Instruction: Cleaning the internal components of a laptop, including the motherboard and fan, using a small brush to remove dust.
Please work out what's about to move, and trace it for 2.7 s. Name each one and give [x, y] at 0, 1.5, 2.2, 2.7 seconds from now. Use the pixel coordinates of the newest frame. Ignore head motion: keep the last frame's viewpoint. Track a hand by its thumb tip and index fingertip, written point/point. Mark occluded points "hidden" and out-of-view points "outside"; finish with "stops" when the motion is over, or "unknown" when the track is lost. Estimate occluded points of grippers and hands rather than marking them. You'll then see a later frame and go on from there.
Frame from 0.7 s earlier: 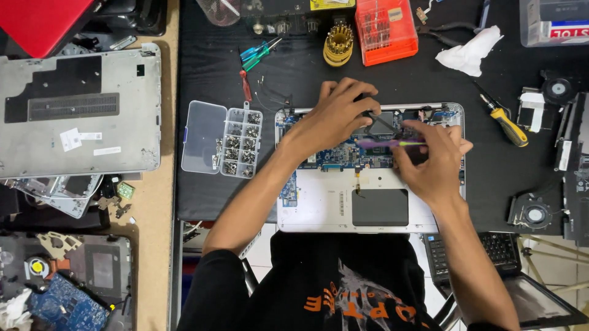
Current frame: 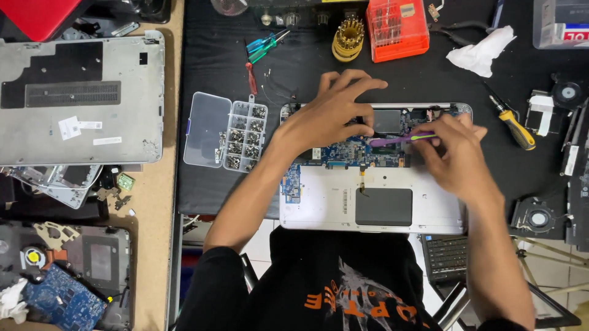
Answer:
purple and green toothbrush: [403, 139] [387, 137] [375, 178] [387, 170]
left hand: [372, 135]/[366, 132] [357, 141]/[357, 134] [360, 145]/[359, 135] [373, 148]/[387, 138]
right hand: [417, 142]/[412, 137] [396, 140]/[392, 134] [392, 172]/[381, 156] [406, 169]/[400, 147]

